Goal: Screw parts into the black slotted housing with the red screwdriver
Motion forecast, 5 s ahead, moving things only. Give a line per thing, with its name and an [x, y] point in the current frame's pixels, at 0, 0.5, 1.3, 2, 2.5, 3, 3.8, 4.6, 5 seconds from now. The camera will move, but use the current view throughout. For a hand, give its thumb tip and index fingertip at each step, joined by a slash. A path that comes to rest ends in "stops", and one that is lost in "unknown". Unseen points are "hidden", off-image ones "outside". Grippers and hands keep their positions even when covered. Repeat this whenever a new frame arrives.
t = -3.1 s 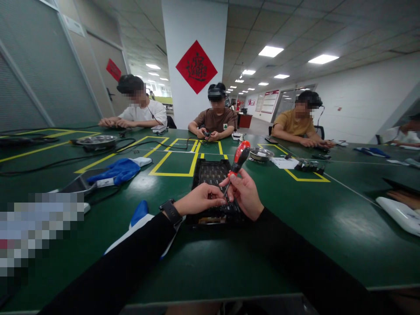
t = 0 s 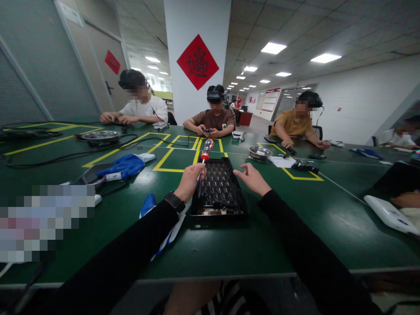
red and black screwdriver: [205, 155] [192, 169] [200, 175] stops
black slotted housing: [218, 188] [241, 198] [280, 193] [304, 191] stops
small green and tan circuit board: [214, 212] [214, 212] [214, 212] [214, 212] [214, 212] [214, 212] [214, 212] [327, 203] [220, 173]
left hand: [204, 165]/[202, 176] [197, 175]/[197, 182] [203, 183]/[198, 189] stops
right hand: [234, 172]/[239, 169] [264, 196]/[265, 203] unknown

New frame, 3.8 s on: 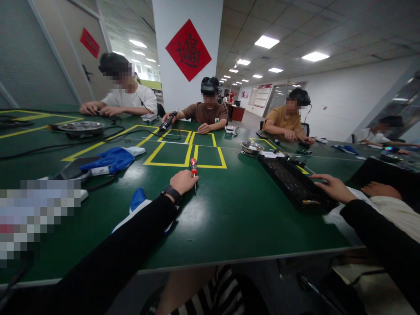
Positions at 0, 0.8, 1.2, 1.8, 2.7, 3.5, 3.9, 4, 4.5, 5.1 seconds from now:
red and black screwdriver: [194, 168] [194, 168] [194, 168] [194, 168] [194, 168] [181, 144] [189, 133] [203, 132] [253, 165] [236, 182]
black slotted housing: [293, 181] [292, 182] [292, 182] [293, 182] [293, 182] [215, 187] [211, 185] stops
small green and tan circuit board: [310, 202] [314, 191] [216, 167] stops
left hand: [198, 177]/[192, 183] [198, 177]/[192, 183] [198, 177]/[193, 183] [198, 177]/[192, 184] [198, 177]/[192, 183] [188, 160]/[186, 165] [192, 157]/[190, 162] [199, 160]/[196, 163] [192, 161]/[189, 160] [193, 167]/[189, 164]
right hand: [317, 185]/[311, 179] [317, 187]/[314, 187] [310, 196]/[311, 191] [311, 197]/[311, 189] [313, 185]/[313, 183] [239, 190]/[240, 188] [231, 179]/[233, 180] [225, 174]/[225, 165] [238, 160]/[236, 157] [241, 178]/[231, 168]

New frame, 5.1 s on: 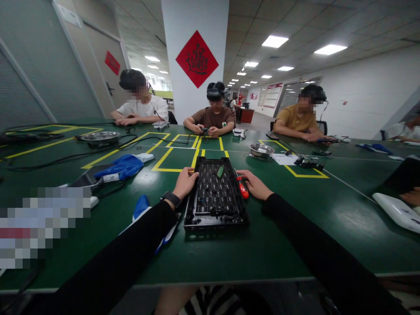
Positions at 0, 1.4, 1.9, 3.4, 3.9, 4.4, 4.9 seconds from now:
black slotted housing: [216, 192] [215, 200] stops
left hand: [197, 172]/[194, 170] [178, 166]/[179, 169] [179, 165]/[175, 170] [214, 174]/[216, 171] [217, 178]/[218, 174] [216, 177]/[214, 181] [217, 181]/[215, 179]
right hand: [248, 184]/[237, 173] [246, 184]/[238, 179] [246, 185]/[238, 179] [220, 173]/[220, 172] [219, 175]/[219, 173] [219, 174]/[220, 173] [225, 171]/[224, 169]

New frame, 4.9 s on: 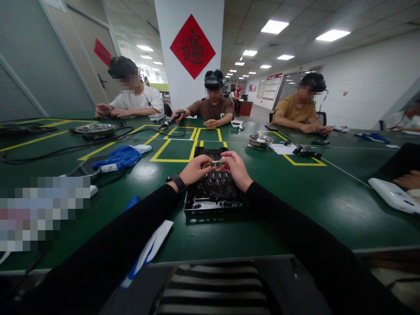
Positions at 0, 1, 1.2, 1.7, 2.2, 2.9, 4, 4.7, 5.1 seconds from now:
small green and tan circuit board: [217, 163] [212, 165] [211, 166] [212, 167] [211, 172] [205, 202] stops
left hand: [216, 167]/[214, 166] [216, 171]/[214, 169] [215, 168]/[214, 170] [214, 168]/[212, 174] [209, 157]/[216, 167] stops
right hand: [224, 158]/[223, 155] [223, 162]/[223, 155] [224, 162]/[220, 158] [217, 162]/[216, 162] [217, 163]/[215, 166] [210, 193]/[209, 194] stops

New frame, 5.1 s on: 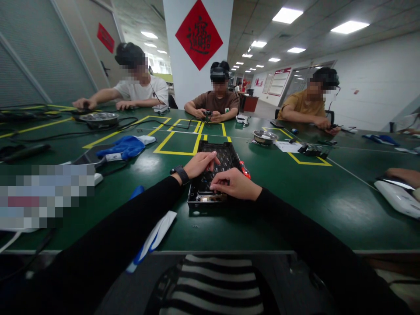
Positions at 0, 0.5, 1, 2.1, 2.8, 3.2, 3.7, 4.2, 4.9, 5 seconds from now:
left hand: [216, 153]/[220, 165] [216, 153]/[220, 165] [216, 153]/[220, 165] [216, 153]/[220, 165] [216, 153]/[220, 165] [216, 153]/[220, 165] [215, 153]/[216, 165] [192, 140]/[188, 149] [201, 154]/[191, 161] [202, 155]/[192, 162]
right hand: [213, 189]/[213, 189] [213, 189]/[214, 189] [214, 191]/[214, 191] [214, 191]/[214, 192] [214, 191]/[214, 191] [214, 191]/[214, 192] [226, 165]/[218, 163] [234, 159]/[229, 158] [240, 160]/[234, 157] [224, 166]/[220, 165]

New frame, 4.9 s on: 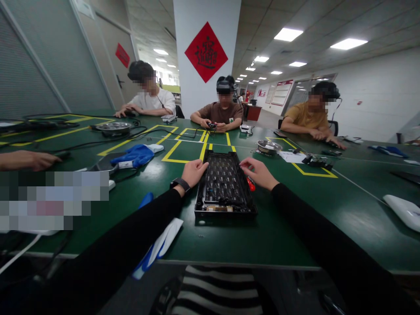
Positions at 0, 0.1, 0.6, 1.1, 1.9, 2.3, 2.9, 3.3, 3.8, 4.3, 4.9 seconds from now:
left hand: [208, 163]/[198, 170] [208, 164]/[198, 170] [206, 163]/[197, 170] [216, 172]/[214, 169] [214, 169]/[214, 169] [214, 168]/[215, 167] [203, 160]/[206, 160] [205, 162]/[207, 162] stops
right hand: [244, 170]/[239, 167] [229, 175]/[225, 174] [216, 179]/[216, 179] [216, 168]/[217, 167] [216, 168]/[215, 162] [218, 167]/[217, 167] [212, 197]/[211, 197] [209, 203]/[209, 205] [211, 201]/[209, 202] [211, 202]/[209, 203] [240, 157]/[242, 158]

